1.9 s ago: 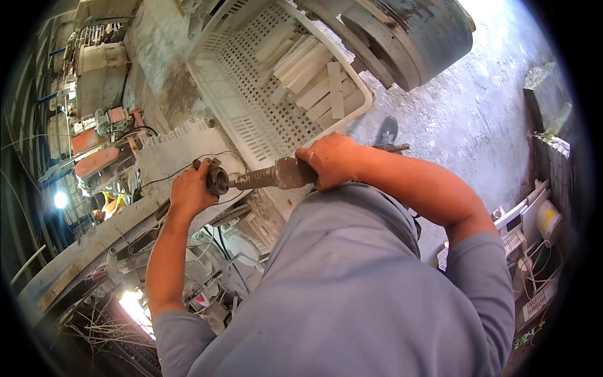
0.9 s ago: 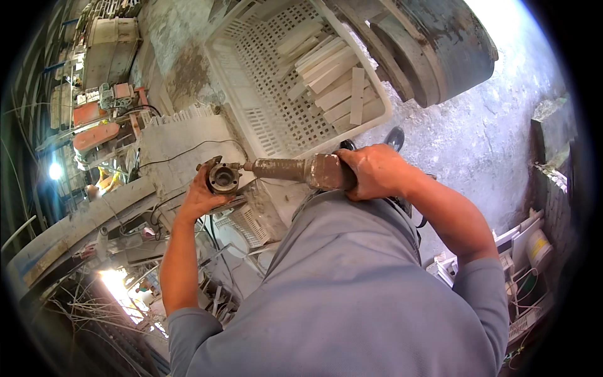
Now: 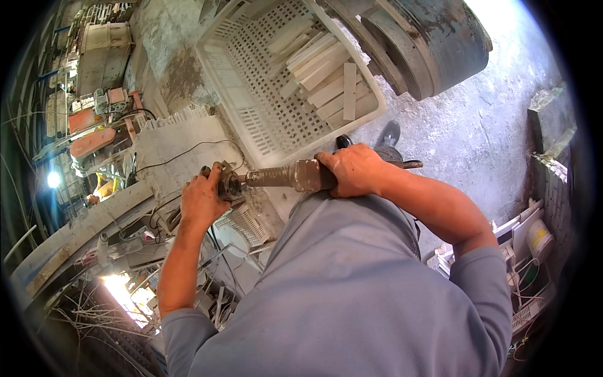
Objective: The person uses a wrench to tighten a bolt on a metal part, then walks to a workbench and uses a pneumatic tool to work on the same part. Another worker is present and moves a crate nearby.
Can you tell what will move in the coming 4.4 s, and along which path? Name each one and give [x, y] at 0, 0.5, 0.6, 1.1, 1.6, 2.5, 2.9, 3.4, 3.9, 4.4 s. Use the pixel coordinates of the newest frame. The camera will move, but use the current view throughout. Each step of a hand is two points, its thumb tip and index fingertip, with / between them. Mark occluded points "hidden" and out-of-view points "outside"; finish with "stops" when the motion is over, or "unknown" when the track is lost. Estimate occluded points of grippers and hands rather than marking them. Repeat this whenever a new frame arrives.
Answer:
left hand: [224, 203]/[217, 165] [228, 206]/[219, 168] [229, 207]/[220, 170] [223, 206]/[218, 166] [218, 198]/[223, 160] [215, 194]/[218, 155] [221, 198]/[218, 159] stops

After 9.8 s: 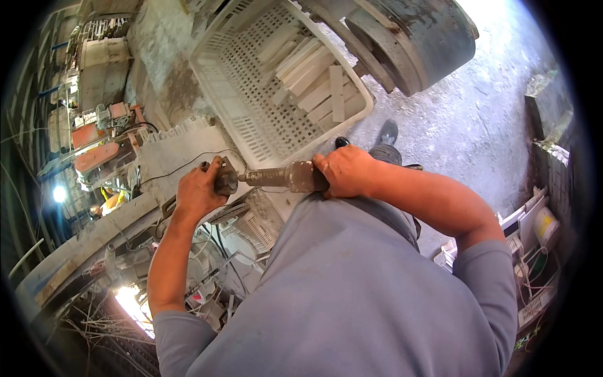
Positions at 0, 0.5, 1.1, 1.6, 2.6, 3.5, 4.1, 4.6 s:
round dark metal part: [225, 179] [221, 178] [227, 177] [226, 174] [228, 177] [210, 178] [215, 181] [222, 184]
left hand: [221, 195]/[219, 159] [222, 195]/[214, 157] [220, 194]/[220, 157] [226, 191]/[219, 154] [224, 193]/[223, 155] [216, 200]/[205, 157] [224, 202]/[206, 162] [229, 203]/[214, 166]

